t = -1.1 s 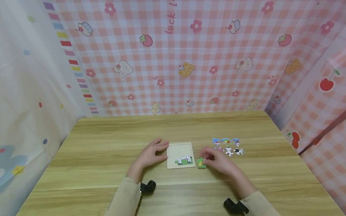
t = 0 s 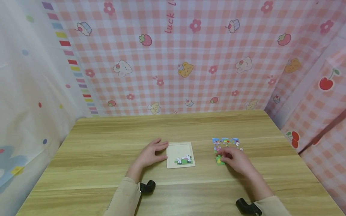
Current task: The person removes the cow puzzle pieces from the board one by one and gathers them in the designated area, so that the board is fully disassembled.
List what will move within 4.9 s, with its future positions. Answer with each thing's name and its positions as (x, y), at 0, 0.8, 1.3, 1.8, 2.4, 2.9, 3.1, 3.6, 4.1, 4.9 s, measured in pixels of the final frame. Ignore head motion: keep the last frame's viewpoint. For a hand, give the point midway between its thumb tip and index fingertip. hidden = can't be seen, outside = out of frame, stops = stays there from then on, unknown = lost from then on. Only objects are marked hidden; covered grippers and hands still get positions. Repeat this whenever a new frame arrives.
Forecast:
right hand: (216, 155) (215, 152) (200, 154) (185, 156) (179, 157) stops

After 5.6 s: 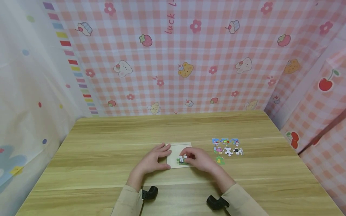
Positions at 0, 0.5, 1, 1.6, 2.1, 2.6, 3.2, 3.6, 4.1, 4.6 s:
green edge puzzle piece with cow legs: (182, 160) (191, 160) (207, 159) (223, 159) (231, 160) stops
right hand: (181, 156) (190, 157) (205, 155) (220, 155) (227, 156) (227, 156) (228, 155) (220, 151) (199, 155) (187, 157)

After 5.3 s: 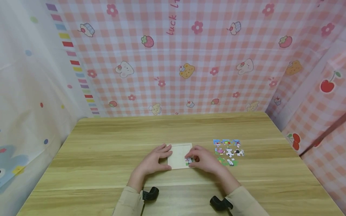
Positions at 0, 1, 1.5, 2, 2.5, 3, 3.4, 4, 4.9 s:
green corner puzzle piece with white cow part: (189, 161) (189, 161) (189, 161) (189, 161) (189, 161) (194, 161) (206, 162) (228, 160) (243, 161)
right hand: (185, 159) (186, 159) (186, 159) (186, 158) (186, 157) (191, 157) (202, 158) (223, 154) (237, 155)

